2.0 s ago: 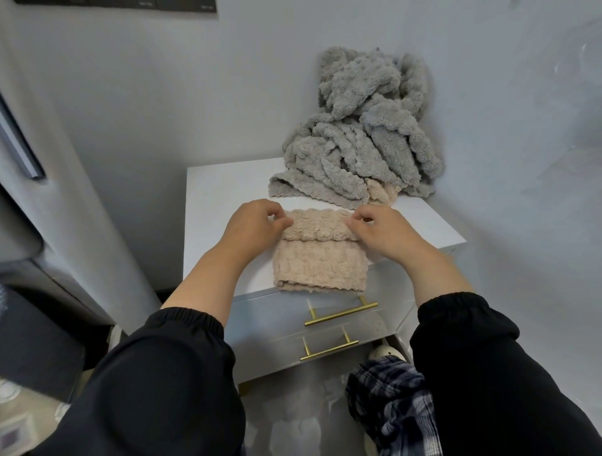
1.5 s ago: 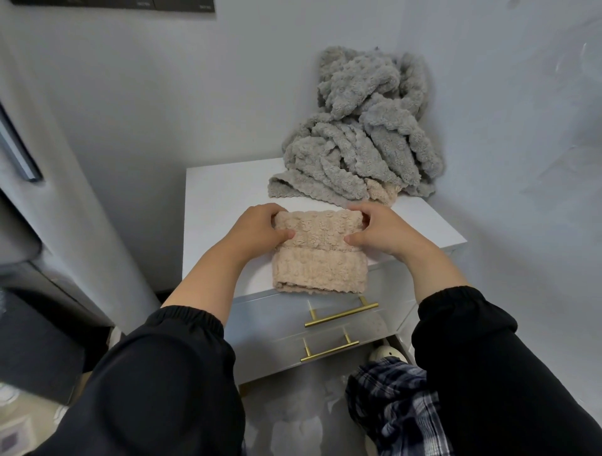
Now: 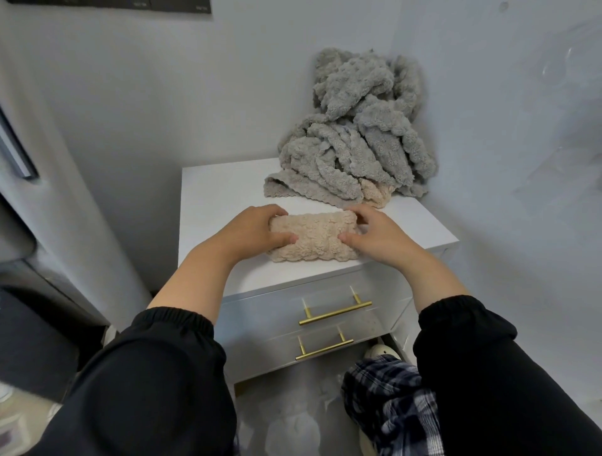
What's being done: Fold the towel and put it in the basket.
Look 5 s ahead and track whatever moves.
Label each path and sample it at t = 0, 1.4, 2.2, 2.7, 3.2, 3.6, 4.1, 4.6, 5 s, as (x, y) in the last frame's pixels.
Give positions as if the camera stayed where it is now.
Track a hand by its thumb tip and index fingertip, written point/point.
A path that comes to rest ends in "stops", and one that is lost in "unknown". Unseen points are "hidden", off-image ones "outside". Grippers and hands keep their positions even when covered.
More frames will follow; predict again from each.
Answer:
beige textured towel: (313, 236) outside outside outside outside outside outside outside outside
left hand: (297, 238)/(288, 213) (533, 400)/(521, 376) outside/(477, 445) outside outside/(451, 454) outside outside (466, 439)/(466, 435) (464, 371)/(466, 340)
right hand: (336, 236)/(340, 209) outside outside outside outside outside outside outside/(494, 448) (478, 401)/(483, 379)

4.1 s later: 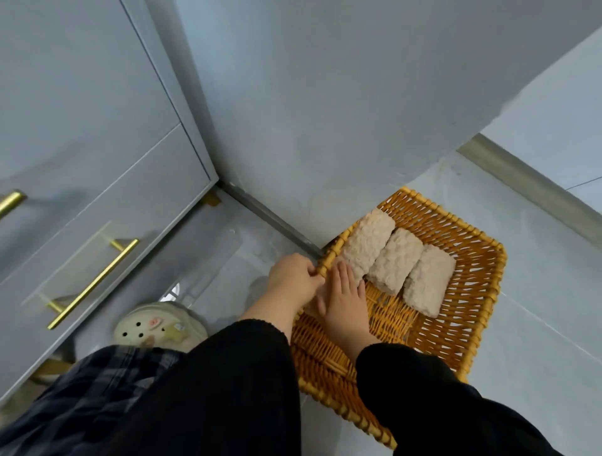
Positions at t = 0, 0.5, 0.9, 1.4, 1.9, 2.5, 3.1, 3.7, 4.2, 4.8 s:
beige textured towel: (329, 282) (327, 306) (327, 306) hidden hidden hidden hidden hidden hidden hidden
left hand: (323, 274)/(319, 279) (316, 267)/(318, 259) (252, 227)/(245, 165) unknown
right hand: (319, 290)/(337, 261) (334, 274)/(348, 247) (288, 257)/(296, 209) unknown

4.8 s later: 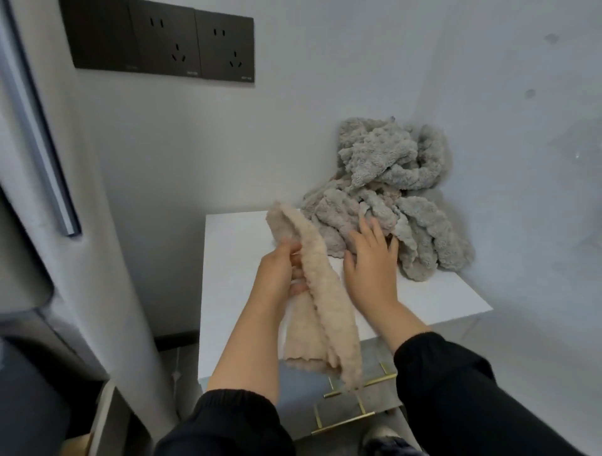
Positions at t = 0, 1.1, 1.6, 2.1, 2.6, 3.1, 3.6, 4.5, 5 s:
beige textured towel: (320, 296) (371, 306) (368, 315) (367, 315) (371, 323) (363, 333) (392, 340) (351, 318) (338, 283)
left hand: (288, 237)/(311, 247) (352, 234)/(368, 240) (348, 273)/(370, 268) (266, 248)/(276, 269) (287, 286)/(302, 269) (270, 271)/(266, 294) (316, 262)/(329, 270) (262, 258)/(267, 267) (260, 226)/(262, 214)
right hand: (347, 250)/(347, 234) (379, 254)/(360, 242) (363, 267)/(352, 257) (416, 270)/(412, 250) (425, 261)/(410, 252) (435, 263)/(437, 266) (451, 267)/(427, 250) (455, 260)/(432, 262) (417, 239)/(421, 227)

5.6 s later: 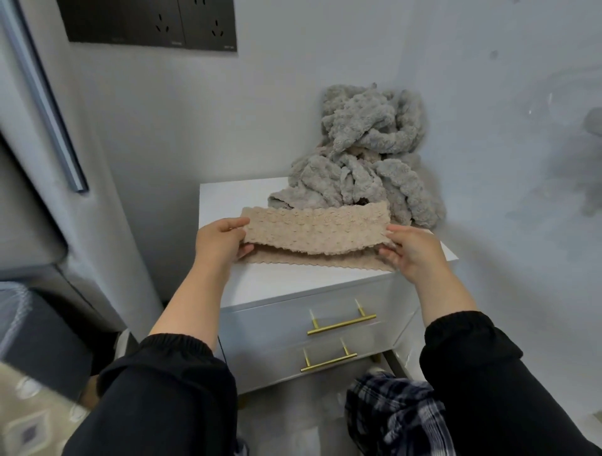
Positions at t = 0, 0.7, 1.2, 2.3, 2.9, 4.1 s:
beige textured towel: (317, 235) (318, 236) (317, 239) (319, 241) (298, 258) (331, 262)
left hand: (239, 234)/(249, 221) (234, 242)/(249, 229) (231, 242)/(248, 232) (269, 232)/(268, 217) (316, 250)/(307, 227) (317, 229)/(303, 211)
right hand: (386, 238)/(384, 229) (393, 250)/(382, 242) (397, 256)/(381, 249) (379, 252)/(370, 248) (341, 258)/(345, 240) (373, 214)/(375, 209)

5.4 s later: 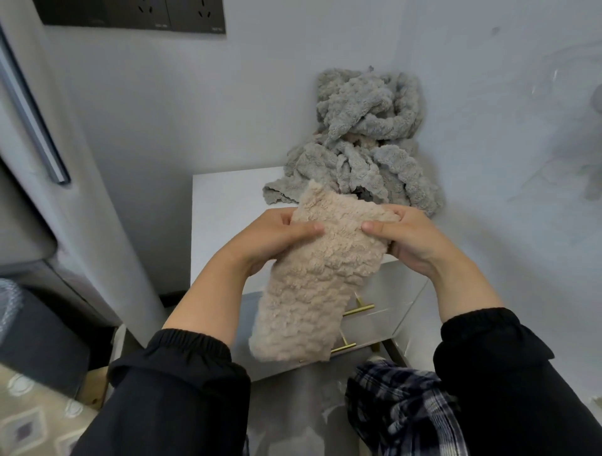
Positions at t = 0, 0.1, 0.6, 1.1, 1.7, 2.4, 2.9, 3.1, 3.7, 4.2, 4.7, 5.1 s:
beige textured towel: (318, 273) (331, 268) (324, 277) (322, 265) (319, 265) (321, 269) (316, 271) (317, 262) (314, 245) (314, 250) (316, 253) (319, 242)
left hand: (323, 227)/(324, 227) (319, 219)/(319, 226) (296, 238)/(297, 236) (275, 194)/(288, 205) (272, 224)/(281, 215) (289, 235)/(276, 208) (282, 240)/(271, 237) (275, 229)/(273, 223) (277, 222)/(281, 217) (280, 216)/(279, 231) (288, 241)/(284, 215) (289, 232)/(288, 219)
right hand: (364, 230)/(357, 218) (358, 227)/(354, 218) (351, 231)/(389, 234) (366, 193)/(344, 205) (340, 219)/(338, 211) (337, 230)/(342, 208) (343, 244)/(348, 225) (345, 232)/(346, 225) (342, 220)/(336, 210) (327, 229)/(337, 234) (334, 242)/(333, 217) (338, 234)/(341, 219)

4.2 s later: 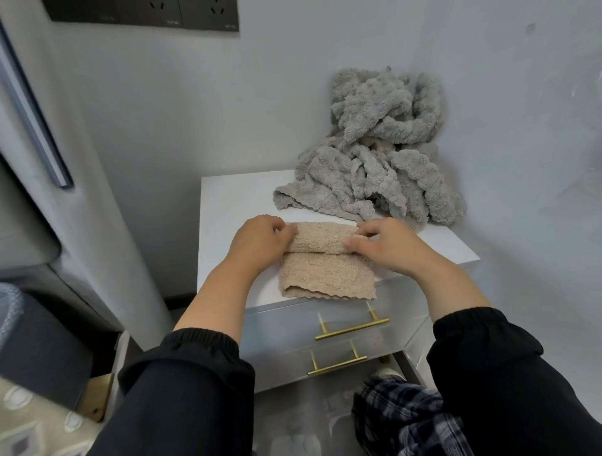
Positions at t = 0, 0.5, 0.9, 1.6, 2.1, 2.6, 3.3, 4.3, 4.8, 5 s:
beige textured towel: (326, 260) (329, 262) (332, 251) (331, 239) (334, 251) (345, 241) (578, 299) outside outside outside
left hand: (292, 224)/(290, 239) (300, 250)/(296, 221) (300, 240)/(300, 226) (281, 237)/(299, 225) (316, 250)/(303, 236) (331, 247)/(322, 236) (550, 312)/(545, 291) outside outside outside
right hand: (342, 238)/(352, 243) (348, 252)/(347, 225) (353, 243)/(356, 228) (370, 237)/(361, 228) (357, 249)/(366, 246) (368, 221)/(361, 223) outside outside outside outside

